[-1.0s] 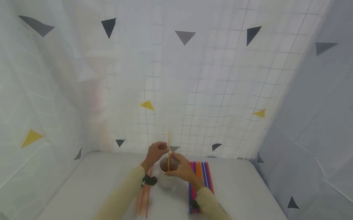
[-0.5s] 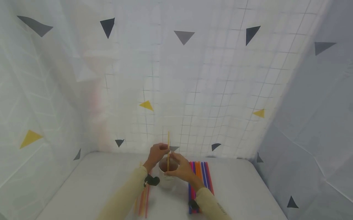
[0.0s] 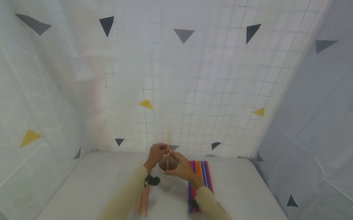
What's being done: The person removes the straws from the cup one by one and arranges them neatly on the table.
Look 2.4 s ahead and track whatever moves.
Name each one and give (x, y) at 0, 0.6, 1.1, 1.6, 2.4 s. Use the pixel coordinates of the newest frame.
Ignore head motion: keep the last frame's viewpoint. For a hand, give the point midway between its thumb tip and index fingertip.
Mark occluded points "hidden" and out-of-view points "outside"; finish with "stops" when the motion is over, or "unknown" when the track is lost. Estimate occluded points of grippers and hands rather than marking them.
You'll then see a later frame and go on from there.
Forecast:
yellow plastic straw: (168, 153) (168, 150) (165, 144) (159, 138) (147, 142)
left hand: (173, 149) (173, 143) (170, 136) (163, 128) (151, 132)

